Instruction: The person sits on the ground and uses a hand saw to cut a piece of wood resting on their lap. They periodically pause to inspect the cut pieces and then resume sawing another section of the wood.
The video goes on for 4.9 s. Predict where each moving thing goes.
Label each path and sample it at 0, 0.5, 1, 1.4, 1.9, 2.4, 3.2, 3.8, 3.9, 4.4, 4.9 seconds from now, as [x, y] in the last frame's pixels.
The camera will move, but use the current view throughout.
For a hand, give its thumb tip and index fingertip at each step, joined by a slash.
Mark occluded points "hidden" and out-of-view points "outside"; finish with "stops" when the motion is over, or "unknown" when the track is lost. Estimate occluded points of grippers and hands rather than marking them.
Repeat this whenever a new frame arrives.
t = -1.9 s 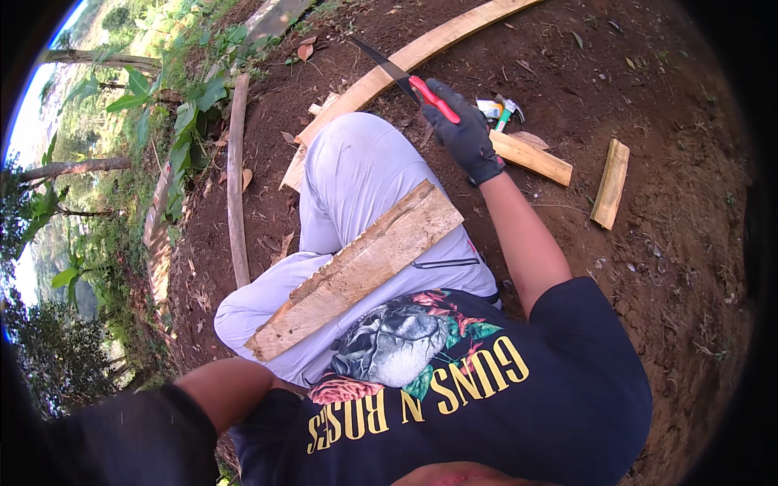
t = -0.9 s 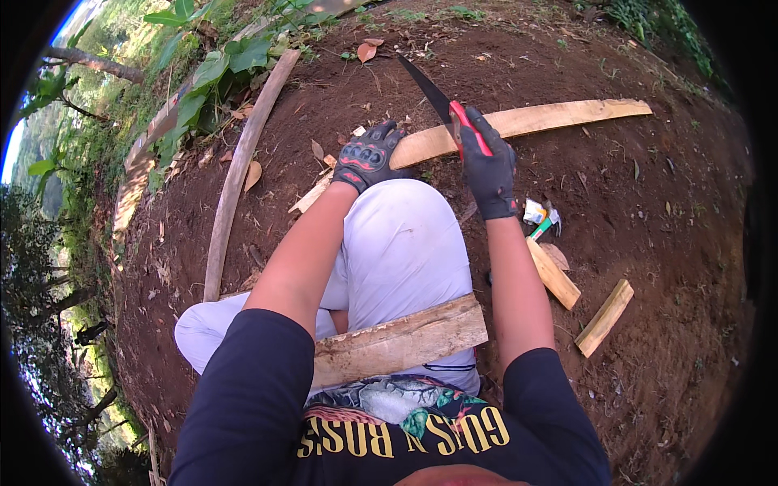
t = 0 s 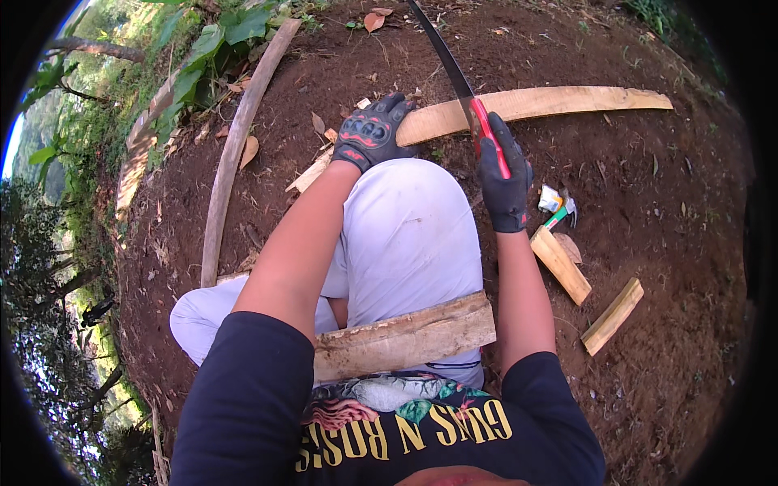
hand saw with red handle: [462, 87] [486, 161] [486, 166] [471, 107] [499, 189] [467, 91] [468, 101] [471, 113] [463, 91] [492, 189] [474, 115]
right hand: [485, 144]/[493, 119] [507, 233]/[517, 209] [502, 241]/[512, 214] [498, 179]/[506, 154] [517, 267]/[527, 243] [497, 143]/[502, 119] [493, 166]/[501, 141] [487, 176]/[494, 150] [480, 149]/[488, 124] [507, 263]/[516, 240] [499, 181]/[507, 156]

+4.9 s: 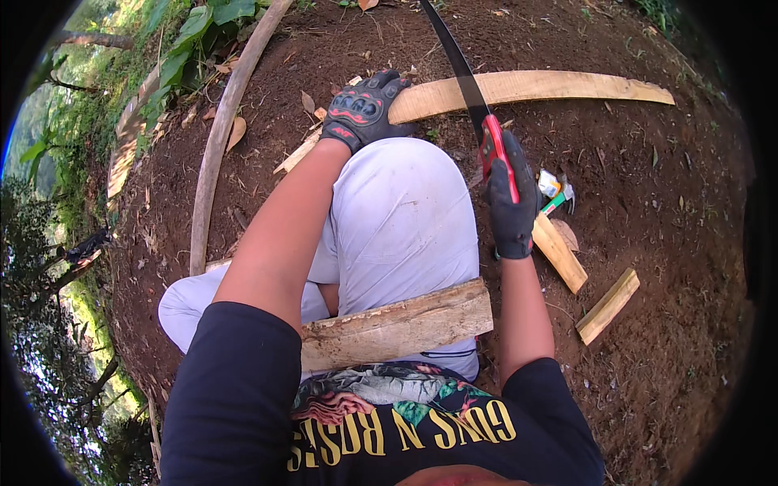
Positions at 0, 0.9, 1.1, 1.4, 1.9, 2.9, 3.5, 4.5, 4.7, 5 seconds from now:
hand saw with red handle: [473, 95] [501, 139] [532, 126] [496, 104] [483, 118] [494, 157] [461, 73] [479, 141] [480, 158] [461, 61]
right hand: [497, 163]/[506, 138] [544, 206]/[545, 184] [557, 200]/[560, 177] [519, 173]/[537, 142] [503, 198]/[523, 156] [512, 234]/[527, 205] [476, 139]/[489, 110] [487, 221]/[501, 195] [487, 236]/[499, 209] [468, 130]/[482, 102]

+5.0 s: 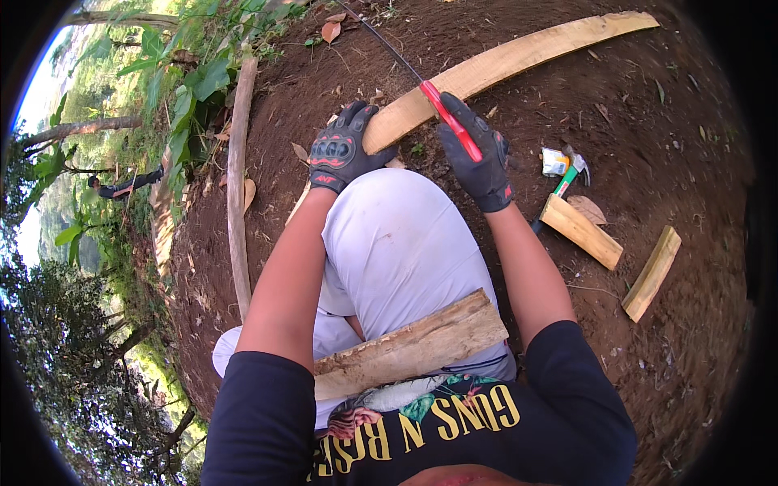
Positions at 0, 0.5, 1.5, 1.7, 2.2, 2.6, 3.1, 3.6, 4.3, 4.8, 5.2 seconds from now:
hand saw with red handle: [410, 69] [463, 151] [445, 133] [404, 76] [455, 138] [472, 137] [470, 138] [474, 137] [495, 135] [475, 167] [475, 167]
wide rough wooden board: [395, 355] [395, 355] [395, 355] [395, 355] [395, 355] [395, 355] [395, 355] [367, 356] [205, 349] [215, 372] [200, 383]
left hand: [392, 150]/[372, 107] [390, 152]/[370, 110] [395, 148]/[376, 107] [399, 145]/[381, 103] [392, 136]/[373, 105] [450, 286]/[466, 243] [415, 280]/[427, 230] [349, 361]/[325, 327] [193, 347]/[183, 350] [209, 366]/[218, 379] [200, 377]/[215, 386]
right hand: [444, 135]/[446, 103] [494, 228]/[501, 198] [500, 197]/[505, 156] [442, 114]/[443, 82] [514, 207]/[519, 171] [520, 198]/[526, 163] [514, 185]/[521, 153] [522, 183]/[524, 148] [539, 176]/[547, 155] [462, 280]/[459, 239] [315, 369]/[307, 331]

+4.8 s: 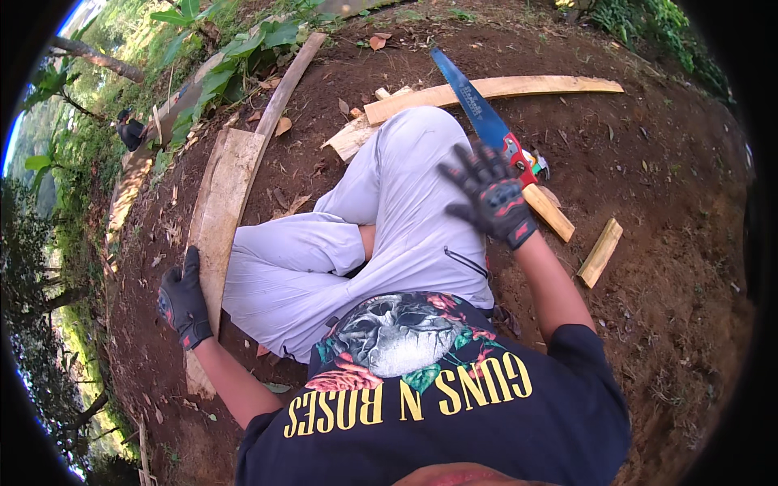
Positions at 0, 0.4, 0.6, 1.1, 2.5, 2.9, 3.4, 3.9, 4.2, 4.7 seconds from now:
hand saw with red handle: [487, 124] [487, 124] [487, 124] [487, 124] [487, 124] [487, 124] [492, 130] [483, 126] [485, 113] [472, 90]
wide rough wooden board: [213, 237] [184, 249] [173, 252] [172, 291] [168, 345] [184, 336] [245, 354] [254, 368] hidden hidden
left hand: [194, 246]/[188, 278] [173, 261]/[178, 290] [161, 272]/[169, 296] [167, 309]/[177, 329] [167, 351]/[181, 366] [176, 347]/[192, 357] [235, 356]/[236, 372] [196, 194]/[181, 205] [384, 105]/[368, 87] [421, 127]/[413, 95]
right hand: [467, 201]/[471, 166] [325, 259]/[326, 225] [293, 348]/[269, 320] [484, 41]/[504, 35] [225, 190]/[240, 167] [252, 207]/[253, 185] [530, 158]/[542, 153] [518, 167]/[524, 161] [503, 154]/[509, 136] [488, 120]/[495, 106]

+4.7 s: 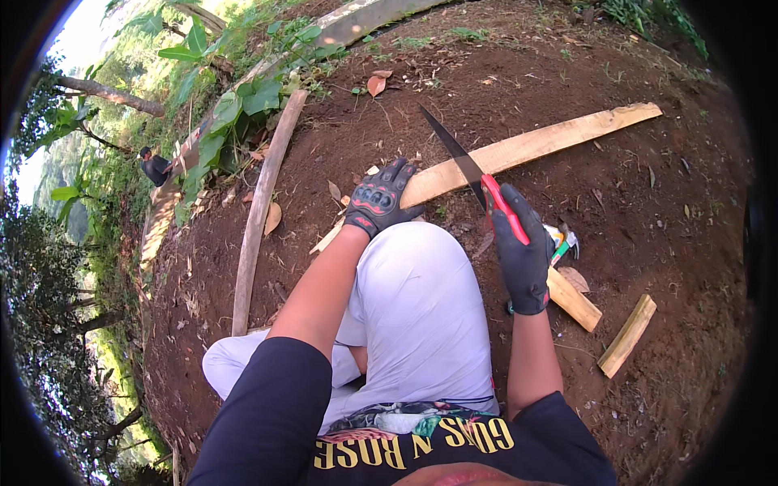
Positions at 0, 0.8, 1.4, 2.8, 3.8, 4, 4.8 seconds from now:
hand saw with red handle: [472, 173] [479, 199] [454, 146] stops
right hand: [493, 215]/[504, 190] [505, 267]/[514, 237] [475, 201]/[484, 176] [475, 202]/[484, 177] [478, 199]/[488, 175] [483, 200]/[492, 175] [485, 201]/[491, 176]

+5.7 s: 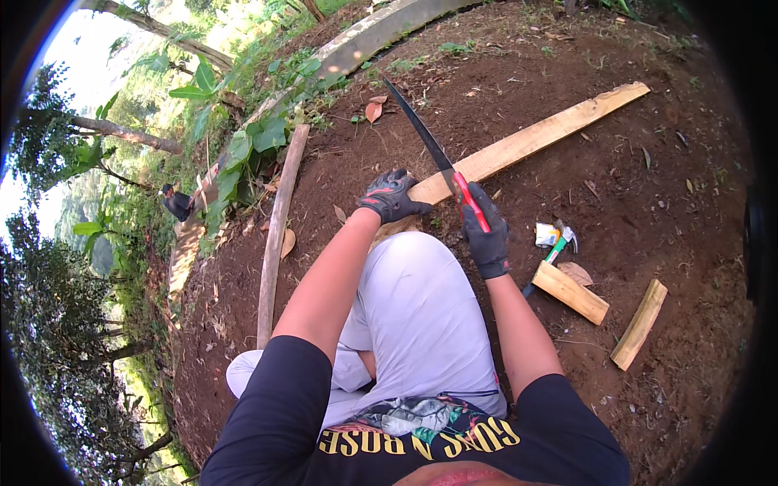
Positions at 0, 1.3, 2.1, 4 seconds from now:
hand saw with red handle: [440, 157] [425, 147] [433, 156] [448, 193]
long narrow wooden plank: [511, 149] [498, 155] [491, 159] [486, 162]
right hand: [463, 209]/[468, 188] [457, 201]/[462, 173] [469, 203]/[471, 179] [475, 240]/[478, 212]

